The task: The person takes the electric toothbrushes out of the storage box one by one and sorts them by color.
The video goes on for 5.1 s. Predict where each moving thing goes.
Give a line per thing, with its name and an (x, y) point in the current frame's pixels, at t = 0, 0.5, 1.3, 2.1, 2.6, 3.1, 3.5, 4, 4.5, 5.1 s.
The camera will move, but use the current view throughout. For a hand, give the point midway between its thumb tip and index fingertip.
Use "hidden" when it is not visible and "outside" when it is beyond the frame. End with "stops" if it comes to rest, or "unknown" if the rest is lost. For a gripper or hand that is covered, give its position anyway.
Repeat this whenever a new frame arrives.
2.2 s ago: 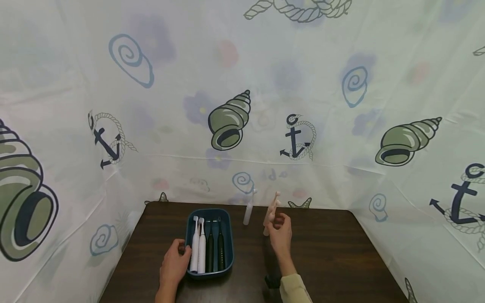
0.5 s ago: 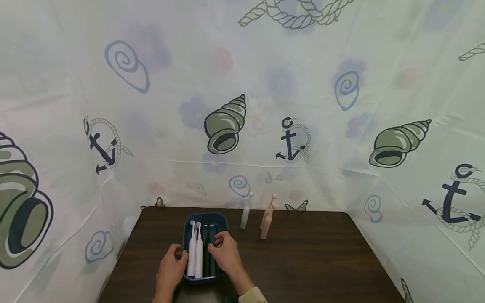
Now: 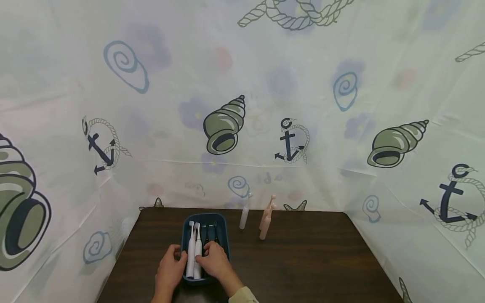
white electric toothbrush: (198, 252) (198, 253) (198, 253) (198, 249) (201, 244) (207, 238) (211, 233) (221, 227) (234, 221) (243, 218)
right hand: (194, 252) (193, 253) (192, 255) (192, 252) (195, 247) (201, 241) (205, 235) (215, 229) (229, 221) (237, 219)

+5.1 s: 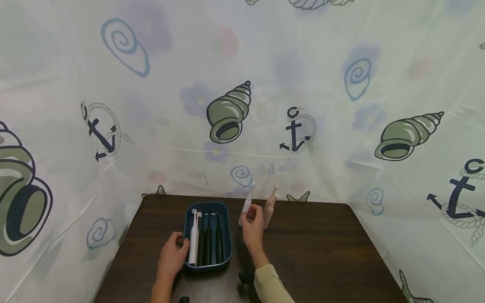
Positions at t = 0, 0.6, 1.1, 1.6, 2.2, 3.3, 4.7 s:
right hand: (240, 209) (241, 212) (241, 212) (241, 213) (241, 212) (242, 213) (200, 223)

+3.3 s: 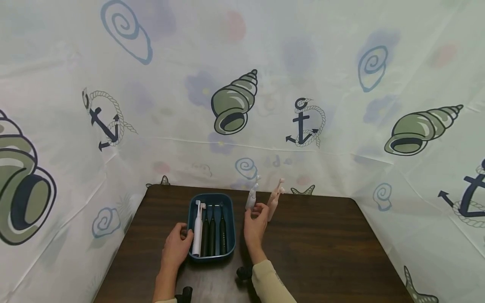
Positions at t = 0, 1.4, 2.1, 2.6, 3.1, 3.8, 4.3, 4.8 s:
white electric toothbrush: (197, 231) (197, 231) (197, 231) (197, 227) (197, 227) (200, 227) (207, 225) (214, 222)
right hand: (246, 206) (204, 215) (193, 226) (192, 227) (192, 228) (194, 228) (201, 225) (208, 222)

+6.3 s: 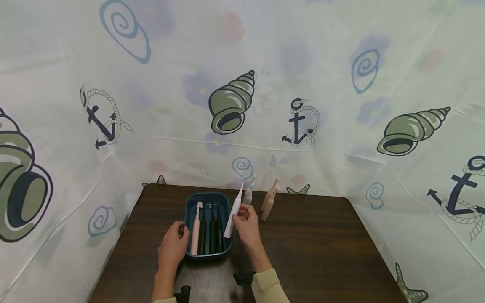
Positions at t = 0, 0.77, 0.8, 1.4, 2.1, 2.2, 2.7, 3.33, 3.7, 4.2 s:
white electric toothbrush: (233, 213) (245, 212) stops
right hand: (229, 210) (239, 212) (239, 212) (241, 215) (242, 216) (243, 216) (242, 214) (244, 214) (246, 217) (223, 224)

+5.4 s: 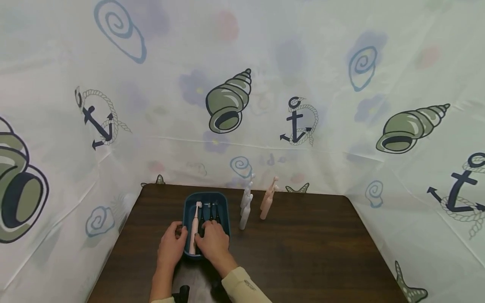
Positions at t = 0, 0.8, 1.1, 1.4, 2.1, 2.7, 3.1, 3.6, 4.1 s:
pink electric toothbrush: (194, 231) (194, 226) (194, 226) (195, 227) (197, 225) (199, 223) (201, 220) (207, 215) (215, 212)
right hand: (193, 231) (187, 232) (188, 232) (189, 231) (190, 230) (193, 225) (195, 224) (201, 219) (209, 216)

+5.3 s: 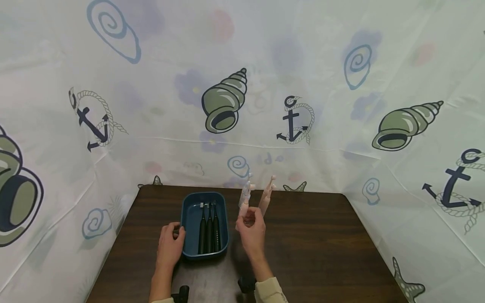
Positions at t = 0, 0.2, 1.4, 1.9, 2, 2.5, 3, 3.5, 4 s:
pink electric toothbrush: (243, 210) (252, 210) (267, 213) stops
right hand: (236, 214) (244, 213) (260, 216) (259, 216) (259, 216) (259, 217) (264, 217) (227, 228) (203, 232)

